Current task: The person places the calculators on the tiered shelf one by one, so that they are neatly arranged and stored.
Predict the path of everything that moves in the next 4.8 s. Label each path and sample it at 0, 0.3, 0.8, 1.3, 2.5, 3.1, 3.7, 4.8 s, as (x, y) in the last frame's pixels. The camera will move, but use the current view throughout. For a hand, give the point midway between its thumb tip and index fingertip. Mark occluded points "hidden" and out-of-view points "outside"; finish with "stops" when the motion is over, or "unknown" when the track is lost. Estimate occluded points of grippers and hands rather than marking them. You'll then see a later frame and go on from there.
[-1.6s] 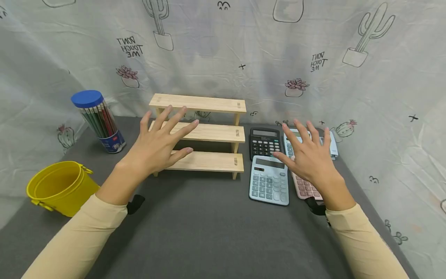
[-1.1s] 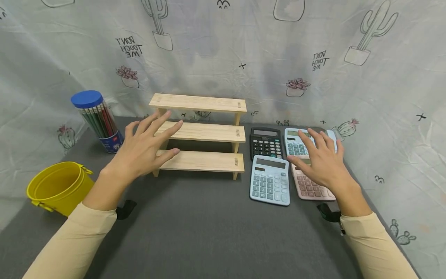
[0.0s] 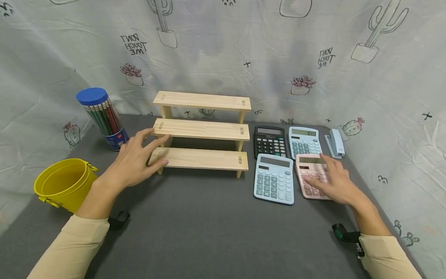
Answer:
pink calculator: (316, 177) (316, 177) (311, 174) (311, 174) (311, 159) (292, 147) (263, 129) (214, 98)
left hand: (163, 149) (157, 153) (155, 156) (155, 156) (152, 154) stops
right hand: (314, 167) (310, 172) (305, 179) (310, 177) (313, 163) (293, 155) (268, 138) (220, 106)

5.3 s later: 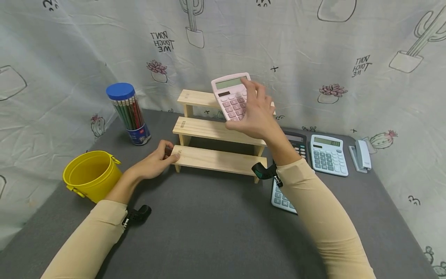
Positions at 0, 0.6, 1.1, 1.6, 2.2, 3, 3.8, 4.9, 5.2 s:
pink calculator: (235, 97) (218, 95) (207, 94) (204, 91) stops
right hand: (231, 100) (213, 96) (201, 95) (193, 94) (191, 95) (192, 95) (195, 96) (198, 98) (199, 98)

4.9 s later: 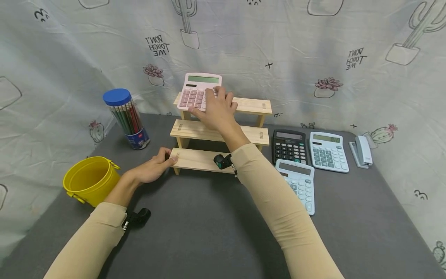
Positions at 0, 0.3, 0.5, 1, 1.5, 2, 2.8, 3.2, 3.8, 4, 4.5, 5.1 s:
right hand: (195, 99) (195, 99) (197, 99) (202, 99) (228, 111) (258, 122) (293, 136) (306, 139) (319, 145) (322, 146) (322, 149) (321, 151)

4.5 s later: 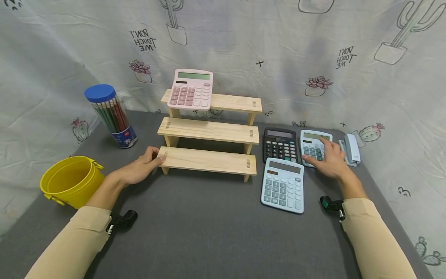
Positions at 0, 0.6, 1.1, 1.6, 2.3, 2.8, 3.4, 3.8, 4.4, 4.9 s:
light blue calculator: (319, 150) (317, 150) (315, 151) (319, 147) (305, 131) (293, 118) (267, 107) (247, 98) (238, 91) (236, 91)
right hand: (312, 147) (311, 149) (315, 149) (321, 146) (306, 133) (295, 122) (271, 111) (250, 100) (237, 93) (230, 95)

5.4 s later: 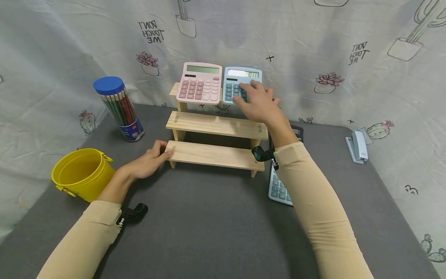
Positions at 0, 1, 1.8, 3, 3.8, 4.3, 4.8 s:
light blue calculator: (281, 185) (281, 185) (281, 185) (281, 185) (281, 185) (281, 185) (303, 186)
right hand: (235, 88) (232, 90) (233, 91) (267, 116) (281, 154) (285, 168) (280, 173)

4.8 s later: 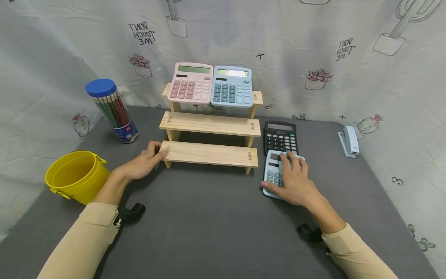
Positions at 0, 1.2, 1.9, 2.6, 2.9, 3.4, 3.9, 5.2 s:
light blue calculator: (284, 175) (282, 172) (284, 159) (253, 149) (242, 142) (229, 134) (211, 127) (192, 120)
right hand: (272, 168) (284, 170) (283, 163) (262, 153) (251, 148) (233, 142) (213, 135) (183, 125)

